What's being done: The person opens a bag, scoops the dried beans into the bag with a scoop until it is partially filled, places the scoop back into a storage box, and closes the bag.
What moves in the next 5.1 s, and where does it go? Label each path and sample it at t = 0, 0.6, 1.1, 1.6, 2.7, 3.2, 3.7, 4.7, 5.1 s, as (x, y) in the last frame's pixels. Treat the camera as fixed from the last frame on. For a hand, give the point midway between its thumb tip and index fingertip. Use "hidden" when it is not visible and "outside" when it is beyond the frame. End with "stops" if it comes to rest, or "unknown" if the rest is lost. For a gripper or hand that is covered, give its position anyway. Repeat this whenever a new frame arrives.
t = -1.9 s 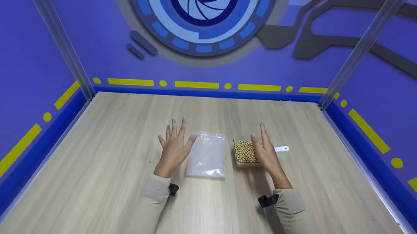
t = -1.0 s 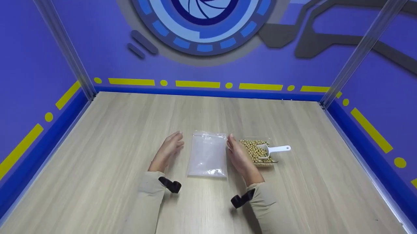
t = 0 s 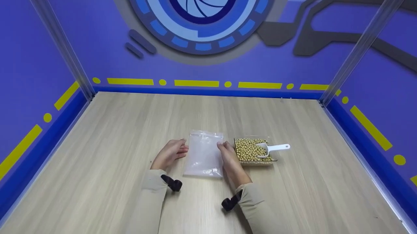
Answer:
clear plastic zip bag: (204, 154) (202, 156) (200, 154) (201, 151) (204, 158) (204, 159) stops
left hand: (188, 144) (192, 149) (190, 146) (193, 140) (200, 142) (202, 143) (202, 138) (214, 144) (214, 146)
right hand: (225, 145) (222, 149) (219, 147) (220, 147) (228, 136) (226, 139) (223, 145) (218, 146) (218, 146)

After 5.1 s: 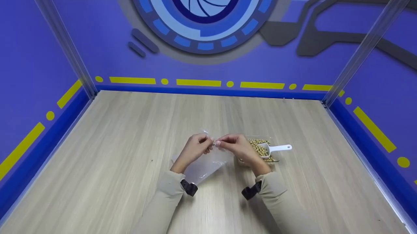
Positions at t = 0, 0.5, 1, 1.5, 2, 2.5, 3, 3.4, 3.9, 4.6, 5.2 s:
left hand: (216, 146) (216, 147) (217, 146) (217, 148) (218, 148) (218, 148) (218, 150) (218, 150) (217, 152) (216, 156) (214, 160)
right hand: (219, 145) (220, 146) (219, 146) (220, 147) (221, 147) (222, 146) (223, 146) (224, 145) (226, 144) (228, 143) (231, 141)

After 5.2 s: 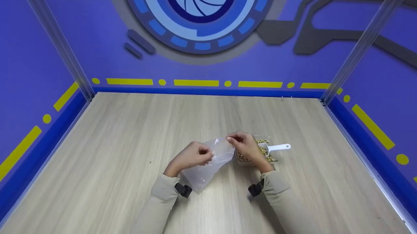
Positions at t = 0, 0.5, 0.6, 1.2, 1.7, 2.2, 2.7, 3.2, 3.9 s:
left hand: (212, 160) (210, 164) (210, 164) (210, 159) (213, 148) (217, 146) (219, 149) (219, 151) (217, 151)

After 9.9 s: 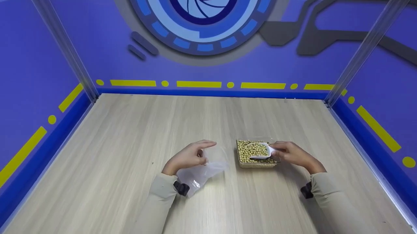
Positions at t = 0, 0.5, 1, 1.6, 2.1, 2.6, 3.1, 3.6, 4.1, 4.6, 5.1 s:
white plastic scoop: (264, 151) (264, 150) (262, 150) (262, 149) (264, 147) (260, 145) (252, 145) (245, 146) (240, 147) stops
right hand: (271, 153) (271, 152) (272, 152) (271, 152) (273, 150) (269, 148) (262, 148) (255, 149) (250, 149) stops

